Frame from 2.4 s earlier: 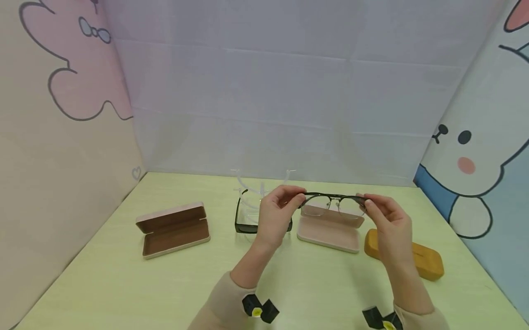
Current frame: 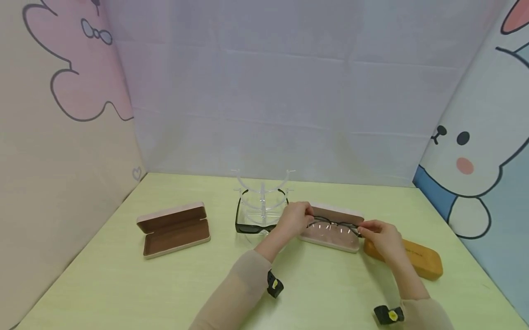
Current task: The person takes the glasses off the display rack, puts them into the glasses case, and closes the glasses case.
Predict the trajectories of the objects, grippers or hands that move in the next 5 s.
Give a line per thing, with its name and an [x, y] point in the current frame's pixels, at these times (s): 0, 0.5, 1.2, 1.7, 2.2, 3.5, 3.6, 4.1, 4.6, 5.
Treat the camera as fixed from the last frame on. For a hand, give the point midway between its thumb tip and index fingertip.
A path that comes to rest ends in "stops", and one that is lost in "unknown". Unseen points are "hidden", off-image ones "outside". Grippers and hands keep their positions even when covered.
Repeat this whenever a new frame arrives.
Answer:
left hand: [312, 219] [308, 223] [306, 223] [306, 222] [308, 202] [314, 205] [313, 205] [314, 208] [314, 212] [316, 214]
right hand: [357, 227] [355, 231] [353, 233] [356, 231] [365, 214] [369, 217] [368, 217] [367, 218] [368, 224] [368, 225]

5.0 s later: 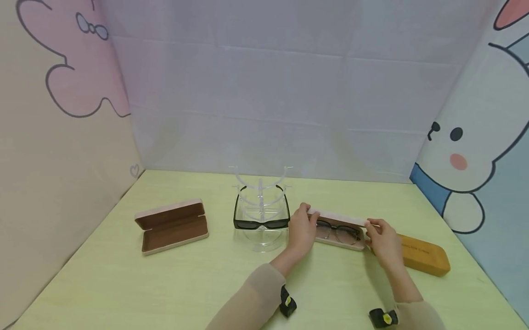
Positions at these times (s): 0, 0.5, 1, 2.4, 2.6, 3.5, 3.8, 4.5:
left hand: [314, 210] [311, 209] [313, 218] [310, 215] [310, 215] [308, 220] [308, 222] [310, 229]
right hand: [365, 221] [367, 222] [366, 223] [364, 227] [363, 229] [361, 234] [361, 236] [353, 229]

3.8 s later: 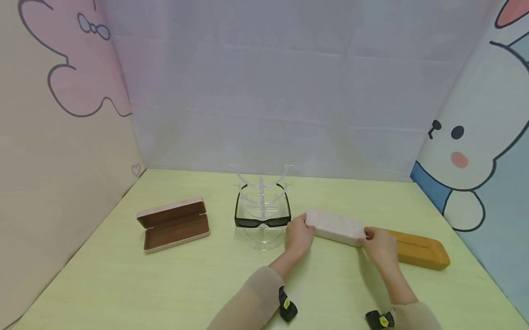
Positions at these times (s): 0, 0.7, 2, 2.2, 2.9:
left hand: [309, 220] [311, 227] [249, 217] [241, 213] unknown
right hand: [362, 234] [354, 227] [301, 215] [293, 214] unknown

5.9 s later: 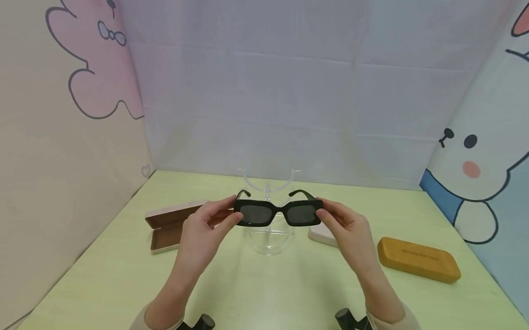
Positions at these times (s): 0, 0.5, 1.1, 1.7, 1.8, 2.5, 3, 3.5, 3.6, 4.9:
black sunglasses: [279, 212] [287, 195] [297, 192] stops
left hand: [238, 207] [246, 189] [256, 186] [257, 186] [257, 186] [257, 186] stops
right hand: [315, 206] [327, 193] [335, 185] [335, 186] [335, 187] [333, 189] stops

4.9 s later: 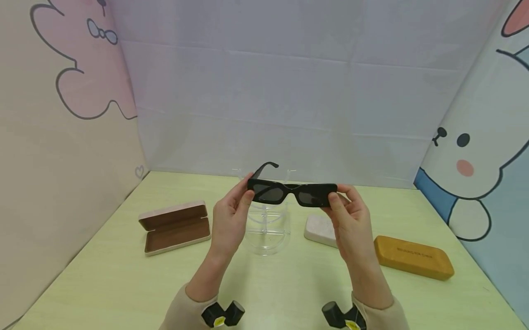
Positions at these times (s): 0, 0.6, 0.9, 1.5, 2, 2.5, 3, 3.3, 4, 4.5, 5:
black sunglasses: [293, 192] [291, 193] [291, 193] [279, 195] [255, 202] [236, 208] [209, 220] [196, 224] [185, 227] [178, 229] [177, 234]
left hand: [253, 182] [256, 186] [255, 188] [245, 190] [222, 197] [203, 203] [176, 218] [162, 221] [153, 227] [147, 232] [146, 238]
right hand: [327, 191] [327, 190] [325, 189] [312, 191] [288, 199] [269, 204] [240, 216] [226, 221] [212, 221] [206, 221] [203, 223]

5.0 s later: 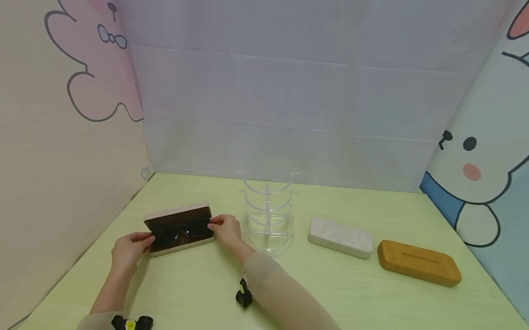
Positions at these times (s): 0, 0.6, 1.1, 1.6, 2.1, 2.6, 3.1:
left hand: [151, 237] [152, 235] [148, 217] [149, 222] [149, 227] [150, 231] unknown
right hand: [207, 224] [208, 222] [204, 208] [205, 212] [205, 216] [206, 220] unknown

